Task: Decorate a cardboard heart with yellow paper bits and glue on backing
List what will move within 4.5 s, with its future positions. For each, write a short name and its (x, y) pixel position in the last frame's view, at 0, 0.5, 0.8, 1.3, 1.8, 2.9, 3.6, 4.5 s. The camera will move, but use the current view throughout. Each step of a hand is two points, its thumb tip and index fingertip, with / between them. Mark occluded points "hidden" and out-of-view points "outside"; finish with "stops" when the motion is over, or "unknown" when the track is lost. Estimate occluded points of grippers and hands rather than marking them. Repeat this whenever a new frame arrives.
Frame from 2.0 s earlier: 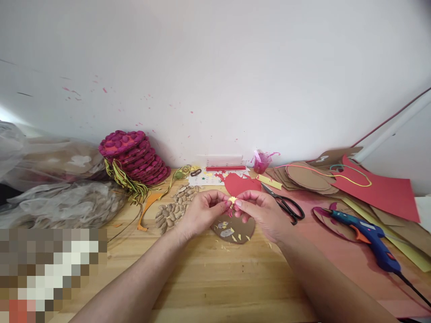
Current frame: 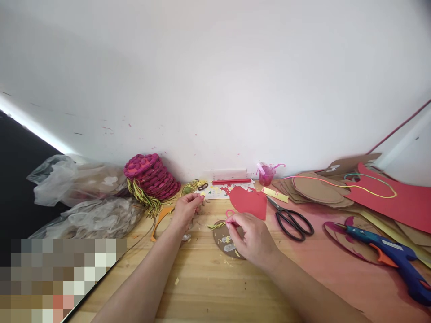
small yellow paper piece: (203, 196) (208, 194) (211, 193) (216, 191) stops
round brown cardboard piece with string loop: (228, 241) (228, 241) (228, 241) (228, 241) (238, 242) (236, 249) stops
left hand: (206, 195)/(203, 199) (215, 190)/(213, 192) (215, 192)/(213, 190) (218, 205)/(215, 209) (221, 243)/(219, 216) (234, 220)/(224, 227) (231, 221)/(223, 228) (223, 227)/(222, 226)
right hand: (230, 224)/(227, 227) (230, 226)/(227, 229) (229, 226)/(227, 230) (248, 207)/(247, 210) (248, 217)/(256, 216) (239, 217)/(248, 215) (239, 217)/(246, 215) (249, 201)/(247, 209)

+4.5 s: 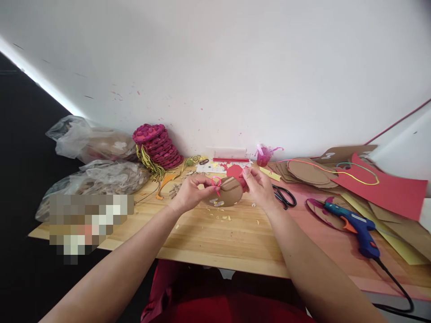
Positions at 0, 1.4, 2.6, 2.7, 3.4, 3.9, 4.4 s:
round brown cardboard piece with string loop: (226, 192) (173, 174) (160, 174) (159, 174) (163, 176) stops
left hand: (219, 188)/(218, 189) (172, 174)/(173, 176) (165, 175)/(167, 177) stops
right hand: (244, 170)/(242, 178) (241, 219)/(250, 198) (181, 213)/(184, 198) (179, 215)/(183, 199) (205, 210)/(213, 193) (232, 223)/(243, 201) (169, 228)/(189, 198)

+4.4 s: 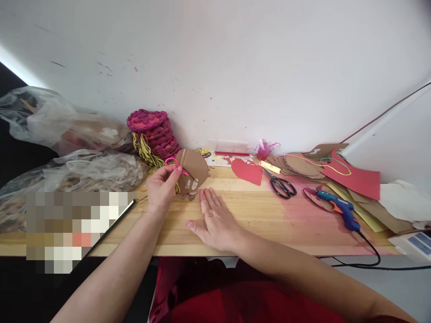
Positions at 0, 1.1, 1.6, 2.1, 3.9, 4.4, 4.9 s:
round brown cardboard piece with string loop: (192, 170) (248, 194) (251, 196) stops
bunch of tiny yellow paper scraps: (221, 211) (221, 211) (221, 211) (217, 212) (210, 212) stops
left hand: (182, 169)/(181, 171) (245, 184)/(238, 188) (213, 196)/(213, 196) (217, 219)/(218, 198) (212, 296)/(206, 305) unknown
right hand: (190, 223)/(201, 192) (231, 233)/(230, 212) (228, 226)/(226, 214) (229, 209)/(227, 213) (226, 207)/(226, 212) (228, 207)/(229, 211) (225, 205)/(225, 209)

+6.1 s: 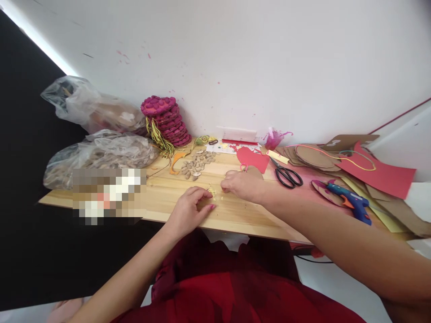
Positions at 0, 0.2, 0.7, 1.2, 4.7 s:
bunch of tiny yellow paper scraps: (215, 194) (215, 194) (206, 197) (206, 197) hidden
left hand: (213, 204)/(212, 198) (214, 205)/(213, 197) (214, 239)/(219, 251) (210, 222)/(220, 224) (210, 145)/(213, 143)
right hand: (230, 188)/(228, 194) (226, 188)/(223, 194) (217, 173)/(208, 174) (201, 175)/(197, 181) (243, 186)/(239, 187)

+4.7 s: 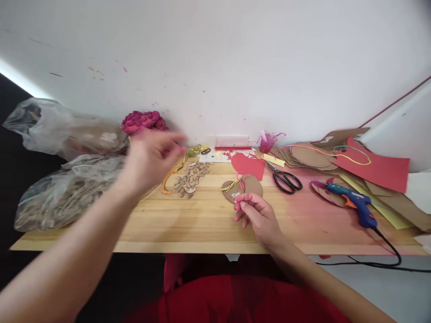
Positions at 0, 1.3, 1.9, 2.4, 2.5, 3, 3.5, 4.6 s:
blue hot glue gun: (358, 201) (358, 201) (359, 200) (381, 198) (379, 190) (291, 180) outside hidden
left hand: (201, 163)/(203, 159) (254, 196)/(258, 161) (237, 177)/(237, 173) (238, 184)/(240, 182) (237, 183)/(238, 184) (235, 177)/(235, 180) (235, 181)/(225, 183) unknown
right hand: (241, 202)/(237, 202) (259, 155)/(231, 156) (364, 199)/(377, 213) (370, 208)/(383, 213) (357, 200)/(370, 207) (282, 190)/(283, 191) outside unknown

